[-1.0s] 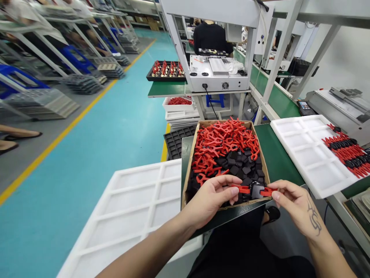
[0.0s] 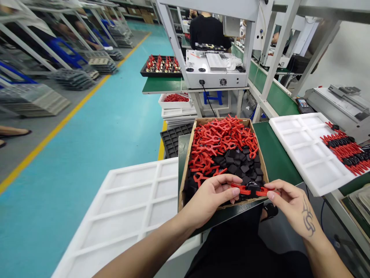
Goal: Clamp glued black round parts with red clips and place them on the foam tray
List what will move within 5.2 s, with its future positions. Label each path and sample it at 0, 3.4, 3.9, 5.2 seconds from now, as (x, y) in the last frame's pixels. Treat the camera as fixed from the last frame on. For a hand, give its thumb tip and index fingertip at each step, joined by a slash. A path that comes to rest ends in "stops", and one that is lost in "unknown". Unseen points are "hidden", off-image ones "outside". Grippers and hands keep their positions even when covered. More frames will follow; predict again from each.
black round watch case: (253, 188) (340, 131) stops
left hand: (243, 190)/(241, 183) outside/(369, 227) outside unknown
right hand: (267, 192)/(264, 189) (367, 254)/(357, 248) outside unknown

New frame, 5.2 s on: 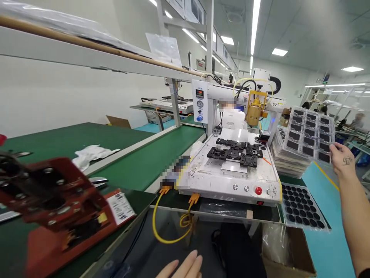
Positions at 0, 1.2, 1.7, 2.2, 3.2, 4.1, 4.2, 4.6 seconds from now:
clear plastic compartment tray: (309, 134) hidden hidden hidden (294, 138) stops
black round watch case: hidden outside outside outside (234, 188) (289, 163) (286, 160) (273, 152)

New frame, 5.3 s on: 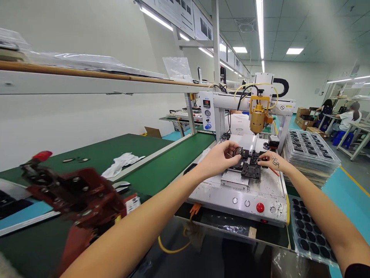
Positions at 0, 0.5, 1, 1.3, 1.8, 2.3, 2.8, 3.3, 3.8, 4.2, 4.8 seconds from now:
black round watch case: (237, 152) (217, 176) (232, 240) (226, 258) (227, 247) (224, 249) (225, 240) (224, 244) (231, 235) (219, 245) (196, 264)
black round cover disc: hidden hidden hidden hidden hidden hidden hidden hidden (253, 230) (241, 236) (222, 251)
left hand: (240, 158)/(238, 151) (219, 184)/(221, 172) (231, 249)/(233, 232) (229, 269)/(231, 252) (229, 256)/(231, 240) (226, 261)/(230, 247) (226, 250)/(230, 237) (223, 253)/(226, 238) (234, 243)/(233, 232) (224, 254)/(222, 239) (190, 261)/(203, 247)
right hand: (258, 162)/(258, 161) (258, 160)/(260, 160) (276, 206)/(285, 207) (260, 236)/(257, 234) (239, 230)/(231, 227) (236, 239)/(229, 236) (245, 264)/(238, 263) (245, 239)/(240, 240) (253, 229)/(253, 229) (241, 233)/(240, 228) (222, 244)/(228, 250)

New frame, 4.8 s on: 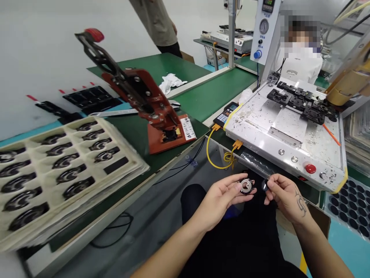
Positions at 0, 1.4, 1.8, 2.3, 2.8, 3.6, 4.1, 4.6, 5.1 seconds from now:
black round watch case: (246, 186) (246, 193) (246, 193) (246, 193) (245, 191) (241, 189) (238, 189) (171, 199) hidden
black round cover disc: (265, 185) (246, 191) (247, 192) (246, 190) (245, 188) (241, 186) (238, 187) (169, 196) hidden
left hand: (244, 183)/(249, 175) (243, 191)/(249, 179) (245, 192)/(251, 179) (250, 197)/(251, 180) (244, 195)/(244, 171) (241, 195)/(241, 189) (237, 193)/(237, 193) (166, 212)/(170, 199) unknown
right hand: (268, 181)/(269, 186) (251, 190)/(254, 196) (251, 190)/(255, 196) (251, 190)/(255, 197) (247, 191)/(247, 189) (244, 189)/(243, 188) (239, 191)/(239, 191) (181, 199)/(177, 196) unknown

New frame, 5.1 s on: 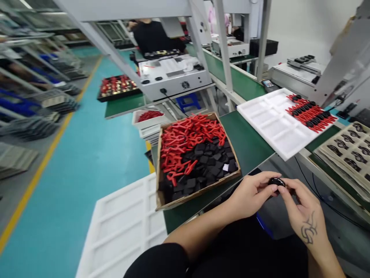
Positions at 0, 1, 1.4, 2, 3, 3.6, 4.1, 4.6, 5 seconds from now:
black round watch case: (277, 184) (186, 167) (187, 167) (186, 168) stops
black round cover disc: (277, 181) (186, 165) (187, 166) (186, 167) stops
black square pad: hidden hidden (192, 167) (188, 168) (186, 171) stops
left hand: (282, 189)/(283, 178) (185, 165)/(193, 158) (179, 165)/(191, 158) (176, 166)/(192, 158) (174, 166)/(194, 158) stops
right hand: (282, 189)/(277, 185) (202, 159)/(206, 160) (203, 173)/(185, 168) (200, 173)/(182, 166) (197, 175)/(181, 170) stops

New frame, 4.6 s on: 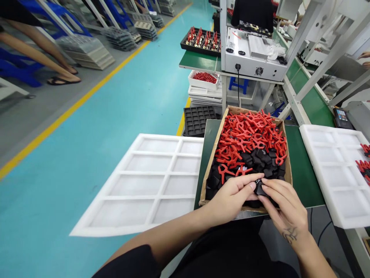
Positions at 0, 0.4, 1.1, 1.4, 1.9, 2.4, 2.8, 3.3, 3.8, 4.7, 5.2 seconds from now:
black round watch case: (259, 185) (259, 186) (258, 186) (259, 186) (261, 186) (261, 186) (262, 188) (265, 191) (264, 191) (294, 193) (299, 199)
black round cover disc: (259, 183) (259, 183) (258, 183) (259, 183) (261, 184) (262, 183) (262, 185) (265, 189) (264, 189) (294, 190) (299, 197)
black square pad: (260, 189) (260, 190) (258, 189) (260, 189) (261, 189) (262, 188) (263, 191) (265, 195) (264, 194) (293, 195) (300, 204)
red spring clip: hidden hidden (281, 159) (281, 159) (281, 159) (285, 186) (282, 194) (274, 199) (273, 199) (304, 201) (312, 211)
red spring clip: hidden hidden hidden hidden hidden hidden hidden hidden hidden (259, 144) (285, 189)
left hand: (263, 184)/(268, 176) (263, 184)/(268, 177) (266, 192)/(265, 179) (266, 193)/(267, 180) (266, 191)/(265, 180) (267, 190)/(264, 179) (266, 193)/(267, 181) (271, 200)/(273, 188) (271, 200)/(272, 189) (254, 149)/(254, 154) (284, 192)/(272, 184)
right hand: (263, 197)/(260, 187) (264, 197)/(260, 188) (289, 175)/(285, 166) (288, 161)/(283, 160) (284, 166)/(285, 169) (288, 196)/(288, 195) (291, 203)/(280, 193) (281, 202)/(268, 197) (280, 203)/(270, 198) (317, 206)/(301, 198) (325, 216)/(309, 206)

